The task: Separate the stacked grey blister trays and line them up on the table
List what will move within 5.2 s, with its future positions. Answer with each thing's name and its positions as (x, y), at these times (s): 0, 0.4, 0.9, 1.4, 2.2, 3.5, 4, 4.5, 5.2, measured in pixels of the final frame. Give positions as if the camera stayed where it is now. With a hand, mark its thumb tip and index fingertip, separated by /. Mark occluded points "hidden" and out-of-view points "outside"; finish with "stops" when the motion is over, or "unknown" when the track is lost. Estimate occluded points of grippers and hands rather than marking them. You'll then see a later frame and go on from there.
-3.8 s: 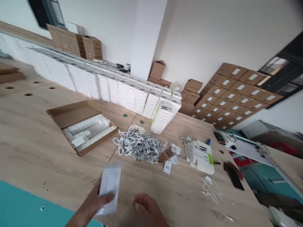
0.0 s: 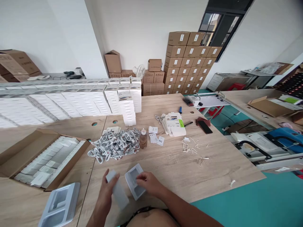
grey blister tray stack, thinning to one tray: (117, 190) (124, 189) (132, 185) (140, 182) (185, 171) (200, 156) (207, 160) (214, 163) (214, 163)
grey blister tray: hidden (143, 173) (153, 174) stops
grey blister tray: hidden hidden hidden (155, 175) hidden (172, 175) stops
grey blister tray: hidden hidden hidden hidden (176, 171) hidden (188, 173) stops
stack of grey blister trays: (60, 206) (60, 206) (60, 206) (60, 206) (60, 206) (60, 206) (60, 206) (60, 206) (116, 194)
left hand: (121, 174)/(112, 168) (125, 174)/(119, 169) unknown
right hand: (138, 182)/(138, 180) (151, 169)/(150, 173) (148, 181)/(147, 181) (166, 170)/(163, 174) (197, 164)/(193, 171) (206, 167)/(201, 151) unknown

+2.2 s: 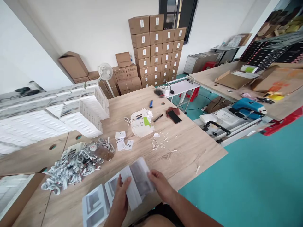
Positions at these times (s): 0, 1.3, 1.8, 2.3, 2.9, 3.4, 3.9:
grey blister tray stack, thinning to one tray: (130, 187) (154, 160) (162, 162) (170, 163) stops
grey blister tray: (143, 177) hidden (157, 174) stops
stack of grey blister trays: outside outside outside outside outside (81, 222) (84, 210)
left hand: (131, 176)/(127, 169) (157, 154)/(148, 151) (116, 187)/(108, 185) outside outside outside/(57, 216) outside
right hand: (148, 172)/(148, 179) (160, 171)/(156, 153) unknown

